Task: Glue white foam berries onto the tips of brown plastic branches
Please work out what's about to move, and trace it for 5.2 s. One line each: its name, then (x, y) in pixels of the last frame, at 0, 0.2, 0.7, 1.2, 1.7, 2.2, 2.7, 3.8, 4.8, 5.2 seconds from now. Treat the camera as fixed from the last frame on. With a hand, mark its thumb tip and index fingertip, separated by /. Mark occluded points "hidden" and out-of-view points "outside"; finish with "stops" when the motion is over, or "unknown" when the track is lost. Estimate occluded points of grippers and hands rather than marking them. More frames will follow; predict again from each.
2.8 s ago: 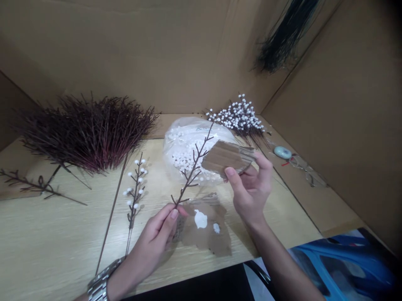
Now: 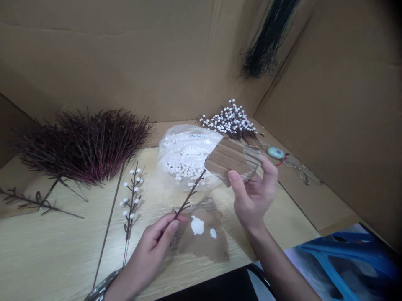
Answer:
brown plastic branch: (198, 181) (198, 181) (198, 182) (198, 183) (193, 177) (190, 174) (191, 174) (191, 174) (195, 176) (196, 177)
small corrugated cardboard piece: (232, 161) (236, 162) (234, 161) (237, 163) (254, 156) (232, 156) (230, 156) (234, 157) (240, 162) (237, 162)
right hand: (230, 175)/(256, 156) (232, 176)/(261, 158) (230, 175)/(261, 155) (232, 177)/(265, 158) (249, 170)/(279, 160) (231, 164)/(240, 160) (230, 165)/(240, 159) (232, 166)/(244, 161) (233, 175)/(257, 161) (233, 174)/(257, 161)

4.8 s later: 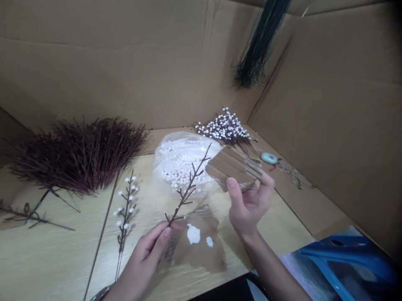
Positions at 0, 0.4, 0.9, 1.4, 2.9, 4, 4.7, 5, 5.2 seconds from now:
small corrugated cardboard piece: (233, 169) (230, 169) (232, 169) (233, 169) (252, 167) (249, 166) stops
right hand: (227, 182)/(248, 168) (226, 181)/(248, 168) (228, 181)/(249, 168) (230, 181)/(249, 168) (242, 180)/(268, 172) (243, 180)/(266, 170) (241, 179)/(264, 171) stops

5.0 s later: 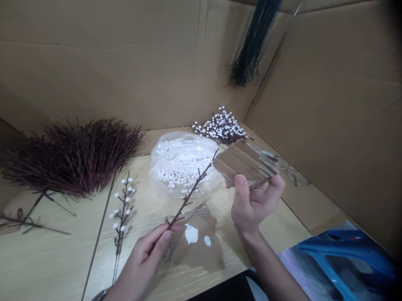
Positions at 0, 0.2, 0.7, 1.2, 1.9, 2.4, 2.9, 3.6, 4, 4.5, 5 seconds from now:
brown plastic branch: (195, 185) (195, 185) (193, 187) (185, 182) (189, 184) (189, 183) (189, 183) (189, 183) (188, 183) (186, 183) (187, 179)
small corrugated cardboard piece: (244, 164) (242, 163) (242, 163) (246, 156) (239, 154) (238, 157) (239, 158) (241, 157) (239, 158) (259, 170) (228, 233)
left hand: (172, 233)/(179, 229) (172, 231)/(180, 229) (171, 233)/(178, 231) (169, 229)/(174, 232) (170, 230)/(175, 234) (168, 230)/(175, 234) (167, 231)/(174, 236) (168, 231)/(174, 235) (167, 231)/(174, 236) (166, 229)/(173, 233) (168, 229)/(175, 230)
right hand: (237, 178)/(260, 169) (236, 177)/(259, 167) (238, 176)/(256, 168) (242, 169)/(256, 164) (236, 166)/(249, 166) (233, 168)/(244, 168) (234, 169)/(246, 166) (235, 169)/(247, 165) (235, 170)/(247, 166) (253, 183)/(267, 174) (233, 243)/(240, 213)

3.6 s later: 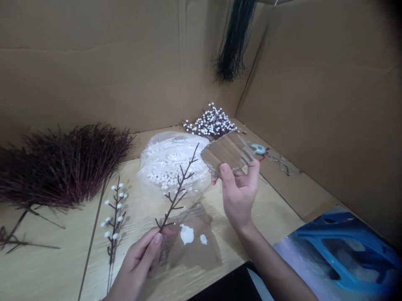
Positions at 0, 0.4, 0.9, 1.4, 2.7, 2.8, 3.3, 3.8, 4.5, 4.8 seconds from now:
brown plastic branch: (181, 183) (180, 183) (178, 183) (178, 180) (166, 178) (162, 177) (167, 184) (168, 184) (156, 178) (155, 176)
small corrugated cardboard piece: (227, 153) (225, 155) (246, 165) (222, 230) (217, 232) stops
left hand: (161, 234)/(169, 237) (159, 235)/(169, 238) (159, 233)/(168, 235) (161, 233)/(170, 232) (157, 235)/(168, 223) (155, 234)/(167, 222) (150, 236)/(164, 237) (151, 232)/(163, 229) (142, 228)/(150, 235) (143, 229)/(147, 238)
right hand: (223, 165)/(234, 161) (222, 166)/(234, 161) (241, 178)/(255, 168) (227, 239)/(233, 208) (189, 259)/(186, 240) (188, 221)/(186, 210) (175, 175)/(176, 170) (174, 171)/(175, 166) (177, 177)/(173, 178) (179, 193)/(178, 193)

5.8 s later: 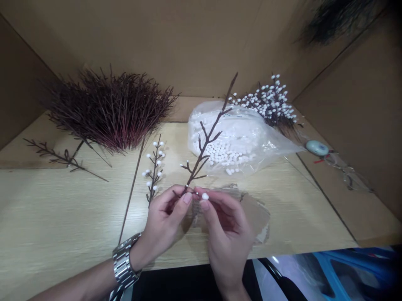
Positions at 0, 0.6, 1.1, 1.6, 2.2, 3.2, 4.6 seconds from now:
brown plastic branch: (206, 143) (216, 145) (222, 146) (229, 149) (230, 152) (233, 155) (233, 153)
left hand: (191, 193)/(196, 199) (193, 196)/(197, 200) (195, 196)/(199, 201) (197, 199)/(203, 204) (198, 201)/(203, 208) (198, 202)/(205, 207) (198, 199)/(208, 204)
right hand: (202, 202)/(206, 194) (202, 205)/(209, 195) (201, 207)/(208, 198) (205, 208)/(209, 198) (207, 210)/(208, 201) (206, 208)/(209, 199) (207, 205)/(208, 195)

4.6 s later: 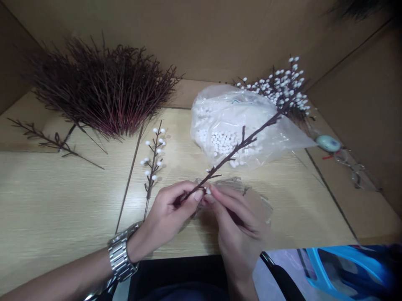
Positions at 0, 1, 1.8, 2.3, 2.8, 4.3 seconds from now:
brown plastic branch: (242, 144) (243, 161) (239, 172) (250, 191) (251, 186) (255, 170)
white foam berry: (208, 191) (223, 213) (217, 209) (222, 228) (203, 220) (200, 187)
left hand: (201, 192)/(210, 198) (210, 206)/(214, 215) (208, 207)/(213, 214) (220, 226)/(216, 234) (206, 233)/(214, 236) (215, 207)/(203, 205)

